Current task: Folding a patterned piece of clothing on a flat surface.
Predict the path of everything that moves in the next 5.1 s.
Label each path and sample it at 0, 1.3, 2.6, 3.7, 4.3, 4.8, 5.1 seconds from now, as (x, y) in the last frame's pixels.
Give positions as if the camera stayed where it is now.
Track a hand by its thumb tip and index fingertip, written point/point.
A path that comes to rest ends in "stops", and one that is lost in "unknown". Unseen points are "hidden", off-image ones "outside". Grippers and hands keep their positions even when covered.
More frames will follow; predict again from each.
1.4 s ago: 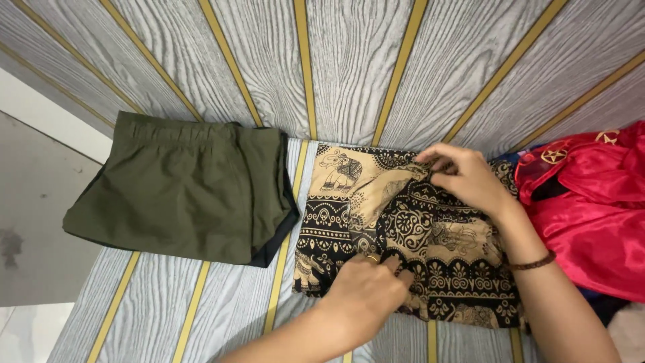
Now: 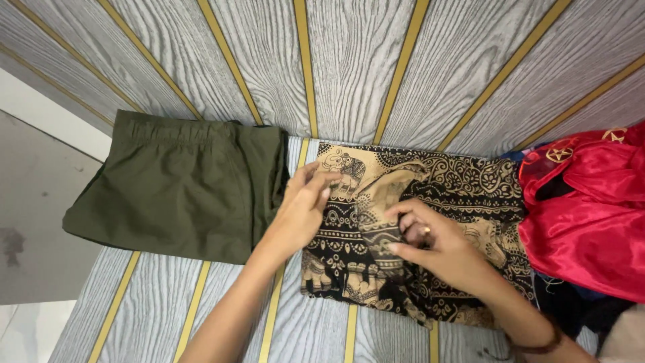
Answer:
black and tan elephant-print garment: (413, 227) (414, 233) (354, 225) (353, 215) (336, 251) (344, 252) (345, 251)
left hand: (328, 190)/(339, 175) (370, 310)/(400, 293) (238, 243)/(265, 222) (224, 265)/(226, 266) (193, 203)/(181, 189) (189, 193)/(173, 193) (218, 201)/(202, 197)
right hand: (389, 248)/(388, 218) (393, 165)/(386, 147) (325, 206)/(304, 174) (383, 305)/(392, 296) (470, 244)/(456, 232) (504, 241)/(509, 233) (496, 241)/(507, 227)

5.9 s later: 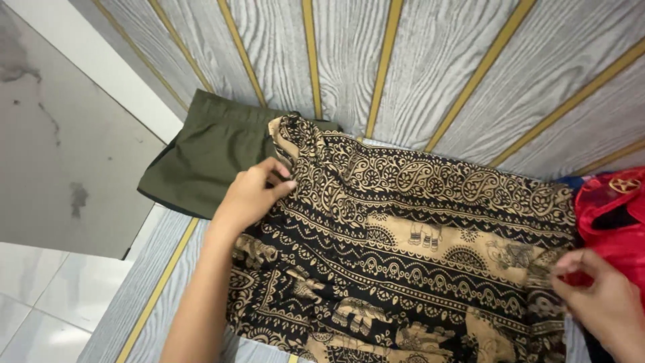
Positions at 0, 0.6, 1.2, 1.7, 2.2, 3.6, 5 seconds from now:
black and tan elephant-print garment: (393, 257) (399, 247) (401, 246) (397, 255) (403, 255) (407, 252) (390, 255)
left hand: (293, 181)/(282, 174) (276, 164)/(272, 172) (269, 155)/(261, 162) (256, 155)/(250, 160) (261, 159)/(250, 162) (278, 99)/(275, 98) outside
right hand: (554, 278)/(562, 269) (553, 267)/(558, 264) (569, 270)/(577, 265) (593, 282)/(594, 276) (616, 292)/(620, 285) outside outside

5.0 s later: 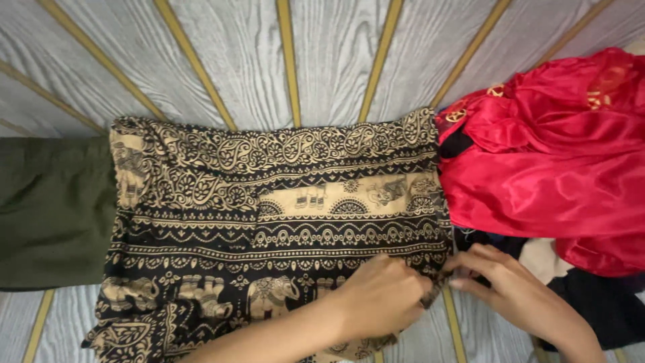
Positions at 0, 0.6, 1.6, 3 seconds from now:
black and tan elephant-print garment: (277, 237) (295, 239) (301, 233) (296, 236)
left hand: (412, 309)/(411, 299) (437, 215)/(455, 206) (453, 334)/(435, 290) (327, 359)/(320, 337)
right hand: (452, 284)/(447, 267) (461, 289)/(471, 281) (477, 305)/(471, 289) (470, 312)/(473, 310)

